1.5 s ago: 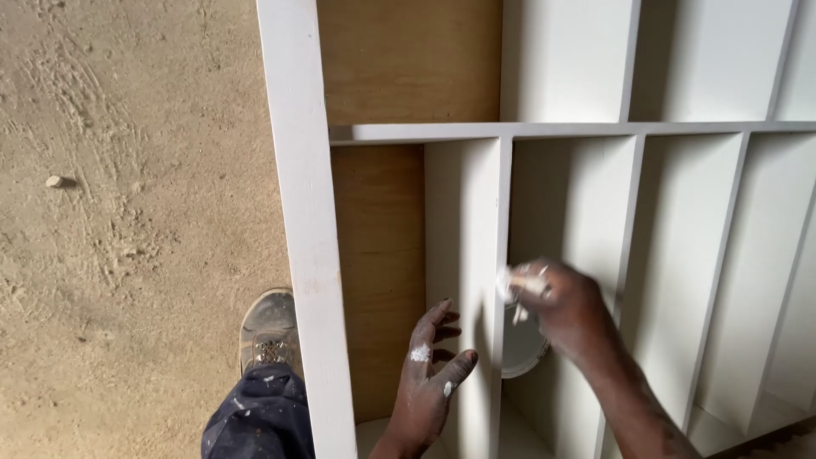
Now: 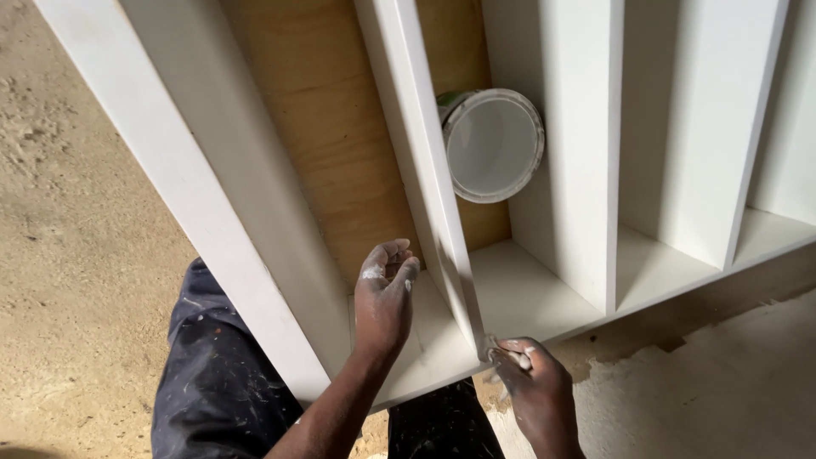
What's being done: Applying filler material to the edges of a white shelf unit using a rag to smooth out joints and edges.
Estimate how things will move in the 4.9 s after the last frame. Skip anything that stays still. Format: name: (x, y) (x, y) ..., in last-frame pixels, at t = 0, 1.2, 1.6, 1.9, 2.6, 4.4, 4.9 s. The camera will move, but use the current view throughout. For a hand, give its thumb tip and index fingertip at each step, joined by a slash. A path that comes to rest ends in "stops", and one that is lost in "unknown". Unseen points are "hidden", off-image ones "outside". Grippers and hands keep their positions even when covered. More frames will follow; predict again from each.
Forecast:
white filler-soaked rag: (502, 352) outside (496, 151) (489, 156) (476, 165) (485, 168) (514, 210)
left hand: (409, 262)/(411, 246) (409, 180)/(419, 194) (525, 235)/(519, 194) (536, 226)/(519, 192) (504, 217)/(521, 246) (443, 206)/(421, 269) (396, 256)/(390, 314)
right hand: (492, 350)/(494, 350) outside (498, 150)/(490, 141) (488, 151)/(483, 145) (487, 160)/(484, 156) (492, 149)/(492, 156) (541, 186)/(521, 182)

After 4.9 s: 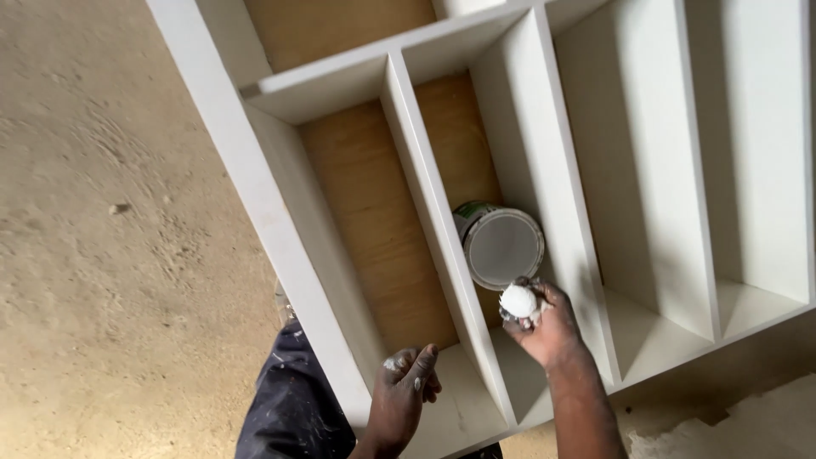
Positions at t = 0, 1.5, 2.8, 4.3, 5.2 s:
white filler-soaked rag: (518, 302) (409, 263) outside outside outside
left hand: (432, 345)/(430, 385) (285, 298)/(269, 344) outside outside outside
right hand: (535, 284)/(521, 281) (429, 284)/(428, 240) outside outside outside

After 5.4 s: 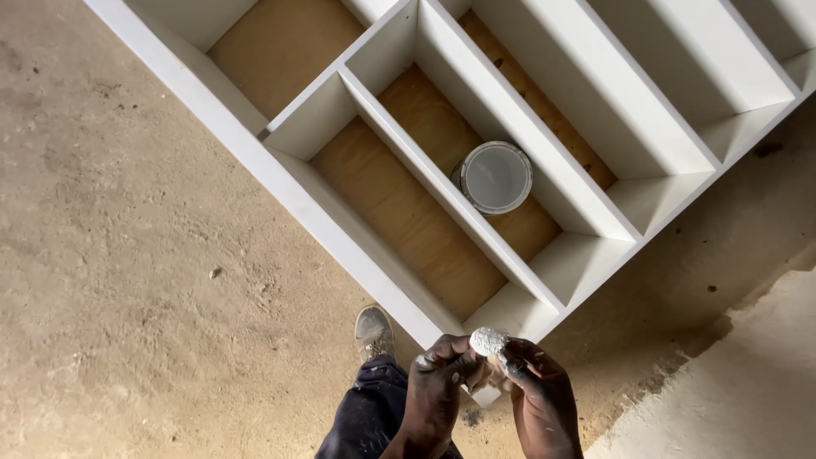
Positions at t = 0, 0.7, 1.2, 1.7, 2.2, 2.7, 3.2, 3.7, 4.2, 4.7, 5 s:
white filler-soaked rag: (487, 344) (490, 317) (599, 320) (628, 320) (590, 346) (537, 378) (511, 381) (579, 318) (531, 354) (670, 226) (684, 222)
left hand: (479, 354)/(470, 364) (487, 327)/(484, 334) (619, 367)/(608, 352) (583, 384)/(584, 376) (524, 416)/(531, 409) (483, 435)/(489, 430) (471, 441)/(479, 436) (485, 438)/(494, 432) (495, 425)/(503, 419) (573, 380)/(579, 376) (574, 377)/(580, 374)
right hand: (500, 363)/(496, 343) (498, 340)/(503, 322) (611, 336)/(610, 327) (639, 319)/(631, 309) (593, 343)/(594, 334) (540, 382)/(540, 365) (509, 389)/(512, 369) (573, 327)/(575, 314) (525, 358)/(530, 342) (663, 229)/(669, 219) (683, 220)/(695, 215)

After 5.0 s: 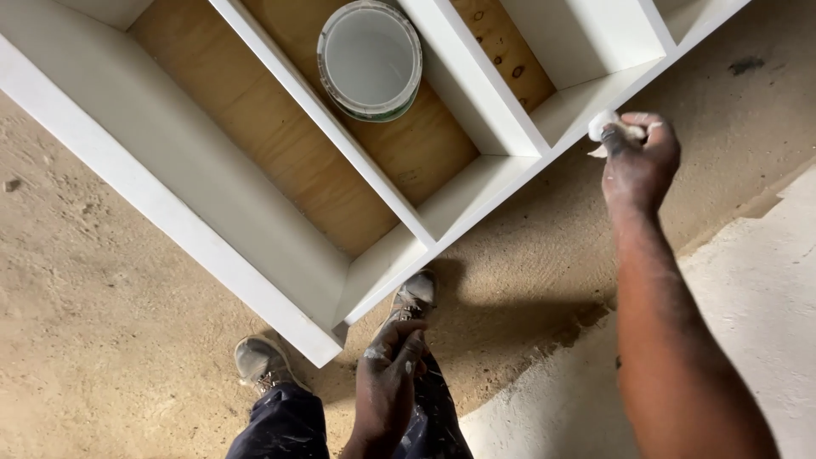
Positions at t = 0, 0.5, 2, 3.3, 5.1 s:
white filler-soaked rag: (608, 128) (391, 302) (436, 283) (265, 101) (377, 83)
left hand: (417, 334)/(430, 329) (306, 383)/(322, 372) (359, 363)/(372, 361) (158, 193)/(186, 198) (311, 83)/(346, 81)
right hand: (606, 124)/(624, 117) (388, 305)/(393, 301) (450, 292)/(446, 297) (253, 100)/(284, 90) (390, 74)/(388, 74)

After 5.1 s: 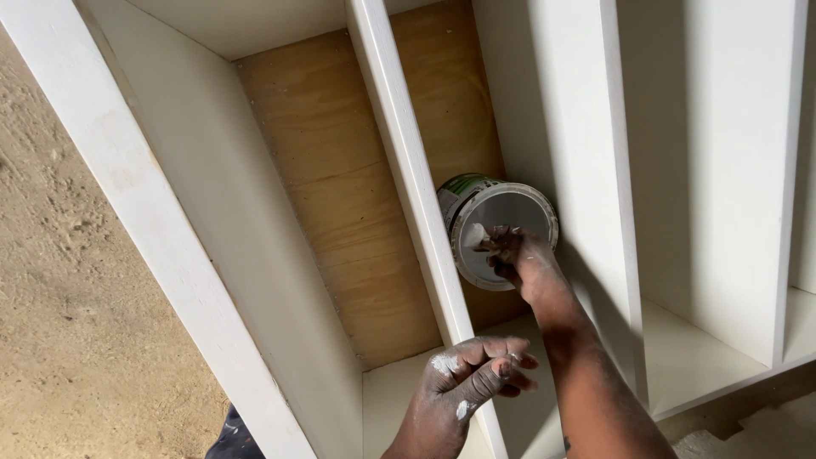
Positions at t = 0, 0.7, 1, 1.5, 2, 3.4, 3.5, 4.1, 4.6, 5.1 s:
white filler-soaked rag: (479, 238) (481, 246) (479, 250) (482, 248) (477, 247) (614, 367) (577, 346) (200, 40) outside outside
left hand: (505, 363)/(528, 353) (445, 308)/(460, 344) (431, 304)/(448, 337) (428, 304)/(446, 335) (427, 301)/(443, 334) (447, 447)/outside (425, 400)/(445, 452) outside (19, 95)/(56, 113) outside/(16, 95)
right hand: (497, 239)/(494, 235) (484, 235)/(490, 239) (482, 232)/(486, 242) (482, 239)/(488, 247) (490, 230)/(483, 240) (654, 398)/(604, 333) (607, 365)/(569, 312) (203, 38)/(224, 53) outside outside

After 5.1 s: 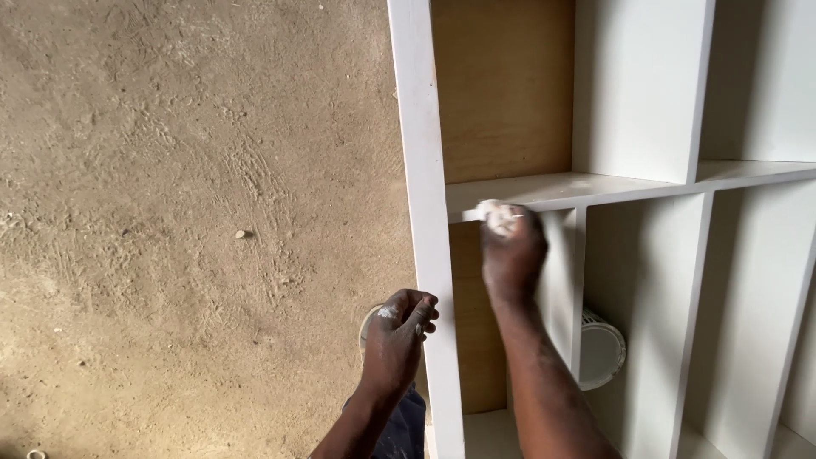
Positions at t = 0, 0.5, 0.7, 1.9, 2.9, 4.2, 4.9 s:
white filler-soaked rag: (497, 215) (605, 206) (624, 208) (559, 224) (581, 382) (665, 187) (673, 192)
left hand: (428, 301)/(438, 310) (441, 289)/(449, 298) (439, 288)/(449, 296) (441, 307)/(450, 314) (504, 353)/(508, 365) (492, 317)/(500, 325) (543, 329)/(547, 339)
right hand: (486, 218)/(497, 218) (589, 199)/(601, 212) (618, 203)/(633, 201) (557, 230)/(566, 221) (581, 368)/(577, 382) (653, 182)/(657, 186) (668, 191)/(661, 192)

